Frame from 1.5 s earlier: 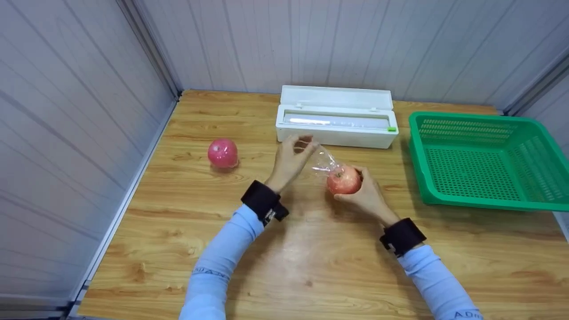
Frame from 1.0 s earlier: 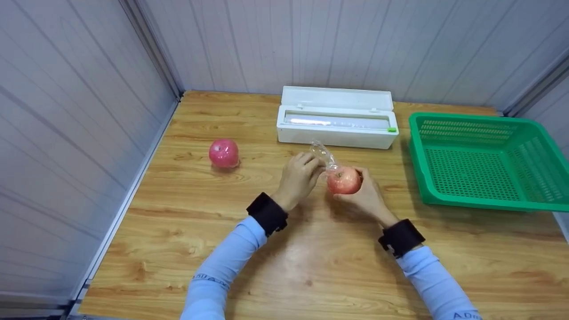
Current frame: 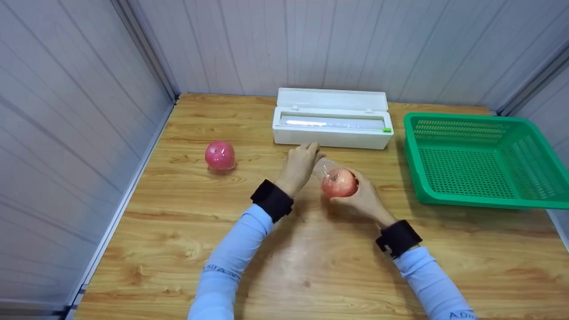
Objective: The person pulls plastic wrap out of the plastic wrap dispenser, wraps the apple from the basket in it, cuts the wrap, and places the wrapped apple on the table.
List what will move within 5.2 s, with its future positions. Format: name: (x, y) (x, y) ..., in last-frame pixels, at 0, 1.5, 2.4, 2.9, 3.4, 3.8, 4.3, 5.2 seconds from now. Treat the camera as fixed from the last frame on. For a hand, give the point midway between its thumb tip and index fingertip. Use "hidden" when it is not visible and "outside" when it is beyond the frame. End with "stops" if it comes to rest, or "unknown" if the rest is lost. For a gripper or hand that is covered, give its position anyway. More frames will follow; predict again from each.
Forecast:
orange-red apple with plastic wrap: (339, 184) (337, 179) (343, 177) (335, 176) (333, 178) (338, 179) (336, 182) (326, 173)
left hand: (319, 152) (313, 162) (311, 162) (316, 164) (313, 162) (323, 160) (321, 161) (321, 164)
right hand: (335, 182) (335, 178) (342, 175) (334, 175) (332, 177) (333, 179) (333, 181) (344, 171)

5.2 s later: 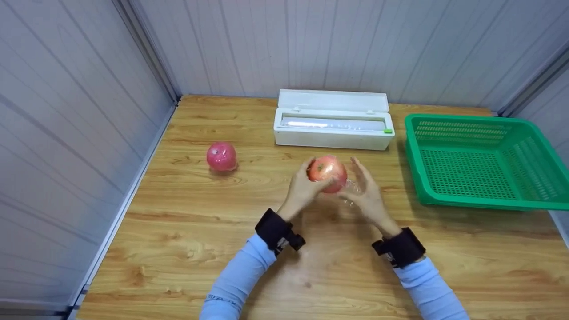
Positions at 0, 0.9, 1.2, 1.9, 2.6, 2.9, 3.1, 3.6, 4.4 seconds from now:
orange-red apple with plastic wrap: (327, 174) (318, 171) (320, 176) (329, 182) (338, 189) (339, 194) (339, 195) (343, 199) (338, 203)
left hand: (322, 165) (309, 164) (312, 168) (321, 175) (325, 183) (326, 187) (326, 189) (331, 190) (335, 201)
right hand: (345, 173) (366, 172) (355, 171) (353, 175) (359, 174) (351, 172) (348, 173) (339, 172) (342, 177)

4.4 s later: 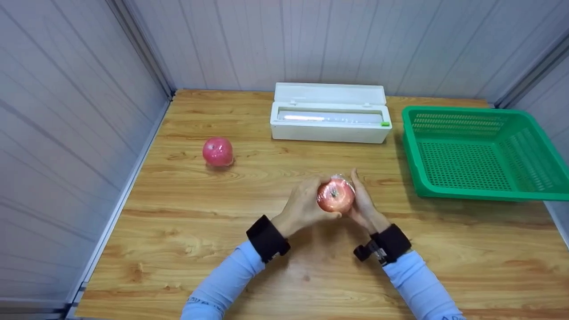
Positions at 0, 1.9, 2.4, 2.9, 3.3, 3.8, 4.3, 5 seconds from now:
orange-red apple with plastic wrap: (335, 196) (334, 189) (335, 190) (328, 192) (295, 169) (250, 145) (249, 146) (252, 150)
left hand: (333, 195) (329, 187) (332, 191) (329, 191) (298, 167) (253, 142) stops
right hand: (340, 171) (331, 170) (331, 174) (323, 175) (334, 166) (350, 182) (357, 189) (353, 193)

